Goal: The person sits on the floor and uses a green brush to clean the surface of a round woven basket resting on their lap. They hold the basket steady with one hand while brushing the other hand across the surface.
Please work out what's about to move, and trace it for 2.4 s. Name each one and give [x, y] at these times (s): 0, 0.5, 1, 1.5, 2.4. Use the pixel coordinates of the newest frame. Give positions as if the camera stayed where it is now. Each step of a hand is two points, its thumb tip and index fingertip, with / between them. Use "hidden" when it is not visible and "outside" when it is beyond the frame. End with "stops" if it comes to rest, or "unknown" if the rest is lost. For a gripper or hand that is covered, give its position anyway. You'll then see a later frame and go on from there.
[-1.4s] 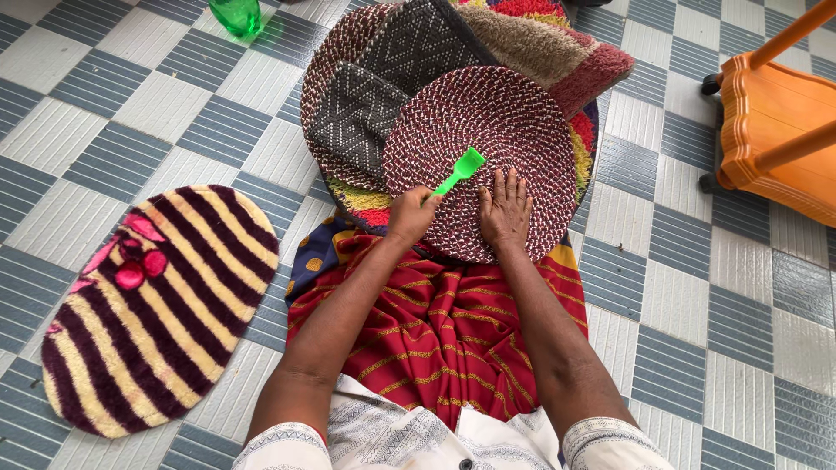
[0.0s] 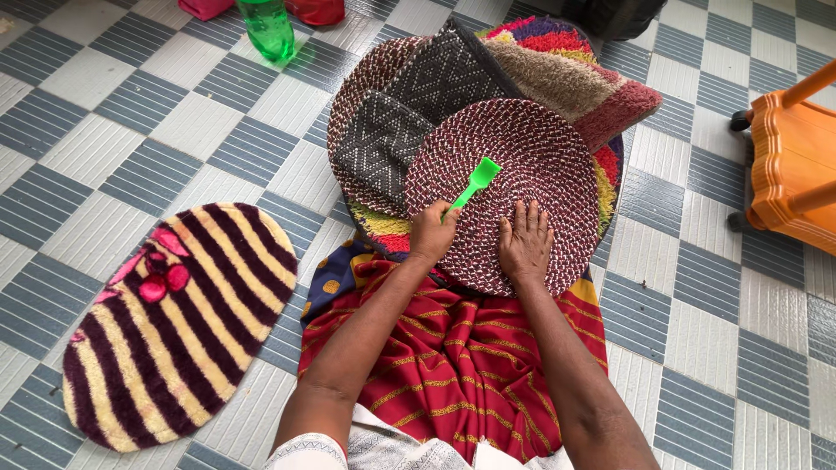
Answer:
green plastic brush: [475, 184] [445, 165] [445, 165] [483, 180] [466, 171]
left hand: [454, 209]/[451, 214] [430, 194]/[429, 201] [429, 187]/[427, 196] [463, 201]/[460, 205] [447, 193]/[445, 200]

